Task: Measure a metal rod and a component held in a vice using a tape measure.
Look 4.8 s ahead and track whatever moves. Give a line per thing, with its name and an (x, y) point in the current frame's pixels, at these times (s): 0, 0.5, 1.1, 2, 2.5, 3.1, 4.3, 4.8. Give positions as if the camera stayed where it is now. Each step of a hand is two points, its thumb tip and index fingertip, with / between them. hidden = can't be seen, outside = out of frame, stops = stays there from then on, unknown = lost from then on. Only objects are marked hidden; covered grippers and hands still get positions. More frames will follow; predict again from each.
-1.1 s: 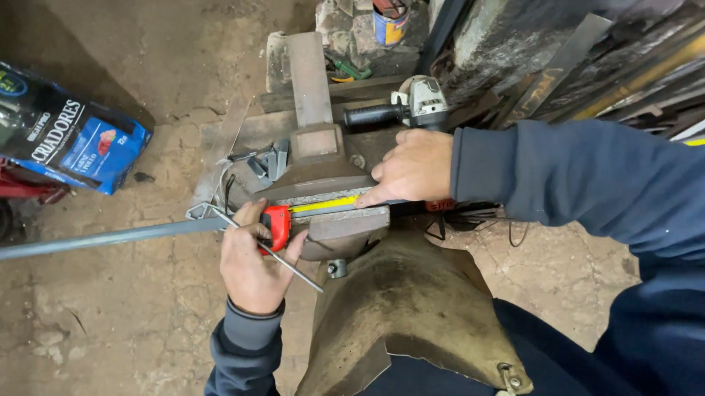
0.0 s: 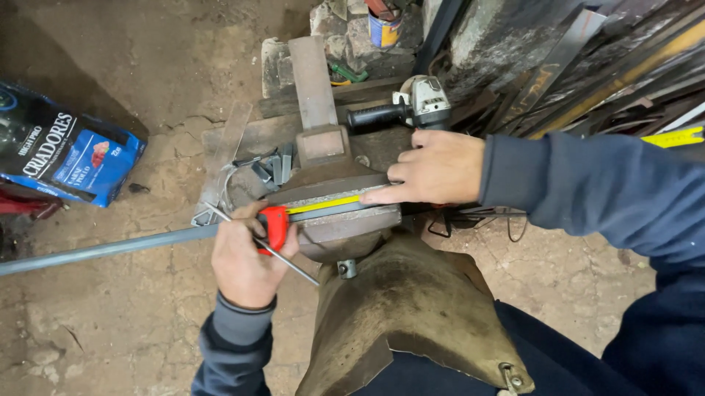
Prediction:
red tape measure with yellow blade: (274, 228) (236, 231) (184, 233) (171, 235) (217, 229) (250, 240) (248, 245) (247, 246)
thin metal scriber: (262, 244) (223, 245) (170, 244) (157, 243) (205, 235) (232, 253) (327, 285) (330, 283)
left hand: (293, 226)/(257, 231) (254, 230)/(214, 231) (204, 234)/(163, 233) (189, 238)/(150, 233) (236, 237)/(197, 221) (268, 244)/(226, 219) (353, 235)/(348, 227) (353, 233)/(348, 222)
right hand: (409, 187)/(355, 199) (423, 205)/(376, 180) (382, 192)/(350, 200) (355, 197)/(321, 211) (350, 198)/(314, 214) (347, 214)/(322, 218) (347, 213)/(318, 222) (350, 212)/(318, 222)

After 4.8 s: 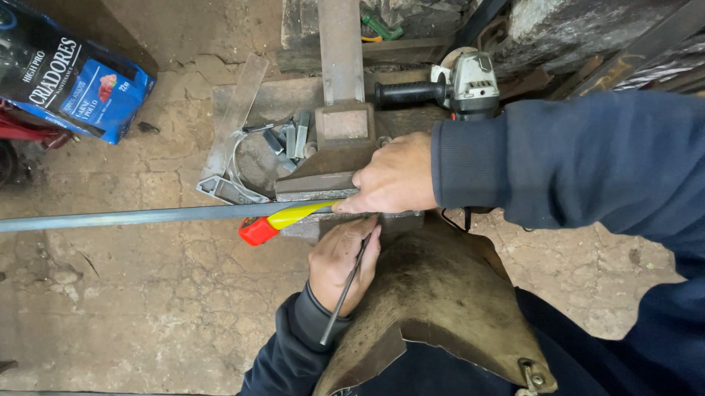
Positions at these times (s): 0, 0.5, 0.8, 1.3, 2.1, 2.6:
thin metal scriber: (347, 286) (353, 281) (339, 285) (342, 286) (346, 282) (253, 293)
left hand: (376, 232)/(373, 221) (381, 227)/(373, 224) (378, 233)/(374, 226) (379, 230)/(376, 218) (380, 228)/(371, 231) (279, 258)/(253, 263)
right hand: (374, 205)/(336, 210) (381, 208)/(378, 199) (376, 206)/(339, 212) (377, 205)/(341, 209) (375, 203)/(337, 213) (370, 193)/(326, 206)

